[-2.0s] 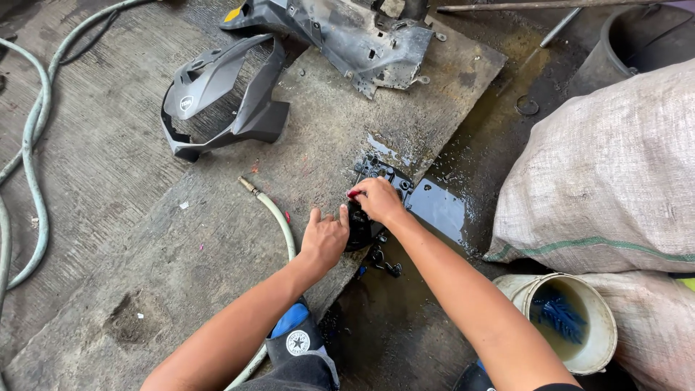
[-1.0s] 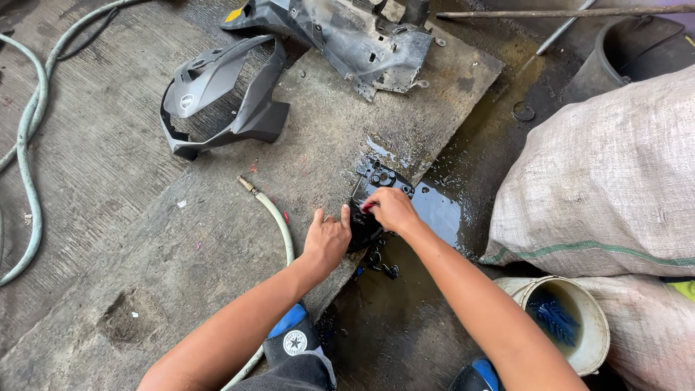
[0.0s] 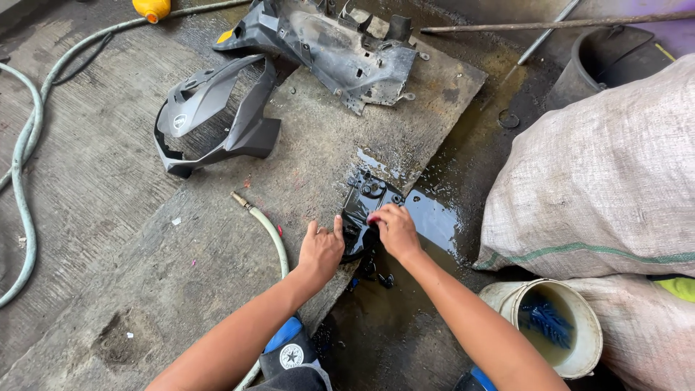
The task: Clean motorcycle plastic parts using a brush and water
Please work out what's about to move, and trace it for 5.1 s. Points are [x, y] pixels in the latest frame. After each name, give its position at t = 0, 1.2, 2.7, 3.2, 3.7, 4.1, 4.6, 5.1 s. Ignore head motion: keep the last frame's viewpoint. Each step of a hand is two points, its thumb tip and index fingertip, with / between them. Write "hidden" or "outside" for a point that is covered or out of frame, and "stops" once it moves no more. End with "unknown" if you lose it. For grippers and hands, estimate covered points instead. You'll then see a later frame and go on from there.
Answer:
black plastic motorcycle housing: [364, 215] [384, 203] [370, 198] [372, 197] [366, 199] [351, 190] [352, 188] [357, 191]
pink rag with small red brush: [374, 218] [432, 217] [355, 233] [366, 212] [406, 198] [385, 230] [364, 226] [372, 222]
left hand: [324, 248]/[334, 216] [364, 240]/[335, 188] [359, 223]/[356, 180] [377, 226]/[358, 184] [368, 223]/[351, 182] [347, 205]/[325, 170] [364, 200]/[328, 178] [369, 205]/[333, 182]
right hand: [379, 221]/[370, 219] [418, 207]/[424, 193] [362, 223]/[348, 226] [370, 213]/[361, 208] [397, 191]/[402, 181] [375, 222]/[379, 216] [368, 228]/[365, 219] [371, 223]/[369, 221]

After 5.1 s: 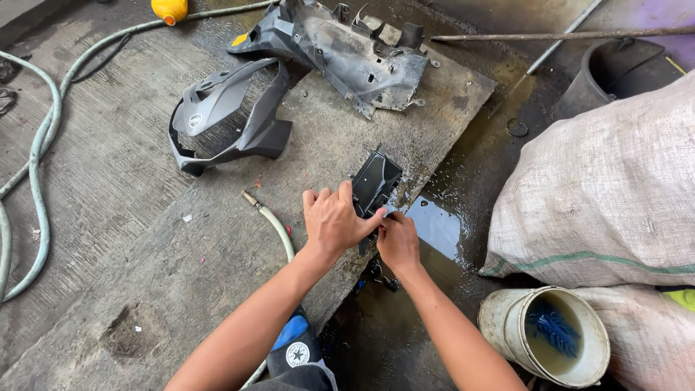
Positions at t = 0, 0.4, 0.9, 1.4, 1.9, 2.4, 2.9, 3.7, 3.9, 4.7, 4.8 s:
black plastic motorcycle housing: [370, 195] [365, 190] [366, 192] [362, 189] [329, 188] [343, 215] [344, 228] [343, 232] [342, 231] [347, 229] [347, 228]
pink rag with small red brush: [382, 227] [382, 249] [380, 231] [375, 235] [387, 239] [387, 253] [391, 272] [381, 248] [386, 242] [393, 270] [392, 263]
left hand: [381, 209]/[346, 186] [377, 206]/[340, 187] [379, 205]/[342, 186] [373, 202]/[336, 187] [294, 180]/[294, 198] [298, 202]/[301, 219] [355, 254]/[361, 219] [362, 267]/[360, 238] stops
right hand: [381, 227]/[379, 226] [386, 252]/[381, 247] [383, 234]/[377, 228] [381, 238]/[375, 235] [379, 227]/[386, 210] [374, 249]/[381, 250] [387, 256]/[390, 246] [378, 246]/[375, 241] [385, 243]/[384, 237] [391, 263]/[392, 256] [388, 258]/[387, 250]

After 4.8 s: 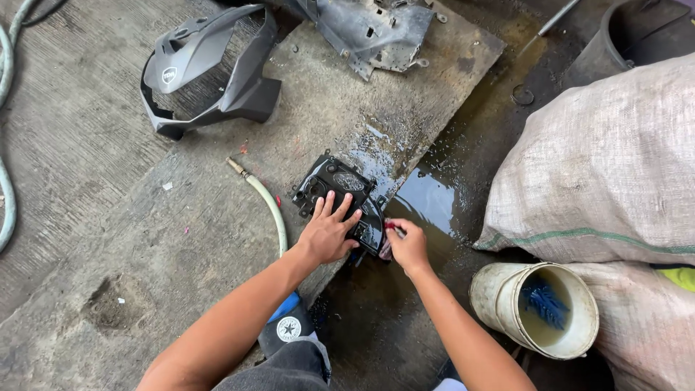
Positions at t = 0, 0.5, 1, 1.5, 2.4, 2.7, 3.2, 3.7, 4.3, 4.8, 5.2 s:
black plastic motorcycle housing: [342, 202] [344, 214] [342, 210] [346, 215] [347, 212] [354, 213] [345, 209] stops
pink rag with small red brush: [388, 239] [377, 248] [381, 227] [383, 258] [372, 265] [391, 257] [392, 221] [408, 222] [398, 230] [388, 230] [382, 233]
left hand: [357, 246]/[357, 213] [344, 237]/[365, 223] [354, 224]/[374, 206] [346, 229]/[372, 203] [356, 212]/[372, 196] [354, 226]/[358, 189] [352, 219]/[326, 181] stops
right hand: [384, 234]/[383, 225] [374, 249]/[372, 241] [384, 217]/[383, 215] [383, 250]/[384, 245] [369, 255]/[370, 251] [390, 247]/[391, 243] [391, 214]/[394, 208] [409, 213]/[414, 210] [395, 223]/[401, 218] [391, 217]/[391, 218] [387, 221]/[390, 214]

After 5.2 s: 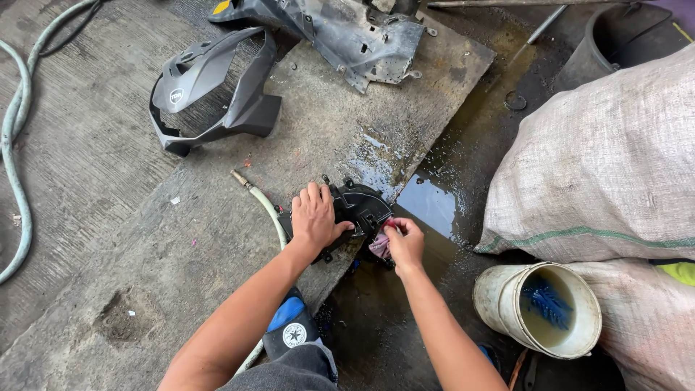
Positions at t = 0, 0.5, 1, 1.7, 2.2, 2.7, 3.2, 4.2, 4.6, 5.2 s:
black plastic motorcycle housing: [341, 216] [339, 215] [339, 216] [339, 218] [338, 217] [353, 190] [355, 221] [357, 224] [360, 242] [367, 237]
pink rag with small red brush: [382, 240] [389, 237] [348, 240] [344, 249] [369, 265] [401, 237] [389, 240] [363, 201] [368, 195] [380, 220]
left hand: [352, 229]/[322, 192] [345, 222]/[328, 193] [342, 217]/[326, 195] [344, 219]/[328, 199] [351, 248]/[328, 192] [339, 198]/[342, 186] [345, 220]/[342, 220] [350, 226]/[347, 225] [355, 224]/[353, 229] [365, 222]/[362, 230]
right hand: [387, 228]/[390, 221] [394, 232]/[400, 223] [352, 247]/[348, 237] [349, 251]/[341, 248] [368, 255]/[363, 247] [401, 223]/[402, 218] [387, 230]/[389, 221] [363, 218]/[359, 205] [372, 205]/[363, 193] [383, 237]/[374, 225]

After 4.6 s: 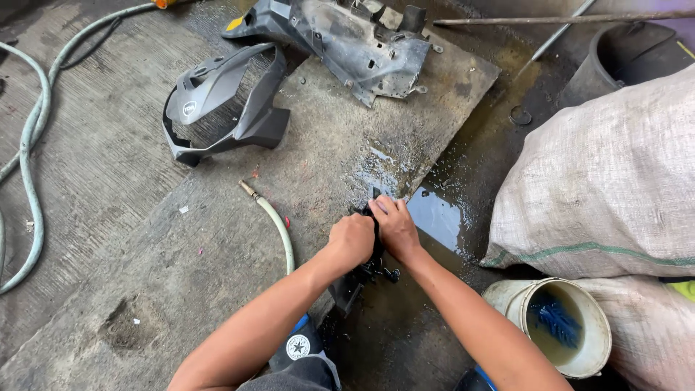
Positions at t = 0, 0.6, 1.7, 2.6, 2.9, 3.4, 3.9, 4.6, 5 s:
black plastic motorcycle housing: [366, 248] [373, 243] [367, 234] [367, 222] stops
pink rag with small red brush: [375, 202] [386, 227] [368, 248] [354, 242] [358, 269] [353, 271] [371, 243] [352, 217] [351, 214]
left hand: [361, 230]/[359, 235] [371, 228]/[368, 236] [350, 236]/[348, 236] [349, 234]/[341, 230] [346, 239]/[341, 236] stops
right hand: [378, 211]/[370, 200] [389, 244]/[380, 232] [376, 252]/[368, 249] [362, 253]/[353, 245] [365, 270]/[356, 268] [365, 272]/[355, 273] [370, 252]/[373, 233] [360, 237]/[353, 216] [356, 238]/[351, 215]

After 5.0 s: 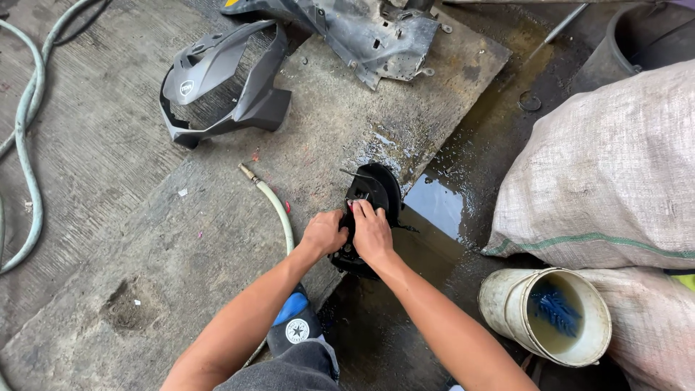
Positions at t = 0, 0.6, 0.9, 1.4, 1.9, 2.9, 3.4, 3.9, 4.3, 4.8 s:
pink rag with small red brush: [354, 204] [377, 166] [403, 177] [390, 226] [375, 243] [368, 247] [371, 233] [357, 209] [367, 211] [360, 228]
right hand: [359, 228]/[354, 204] [384, 172]/[375, 166] [397, 197]/[403, 194] [387, 236]/[385, 235] [372, 257]/[364, 244] [379, 250]/[372, 248] [370, 244]/[368, 227] [357, 231]/[346, 213] [367, 228]/[356, 211] [367, 247]/[349, 237]

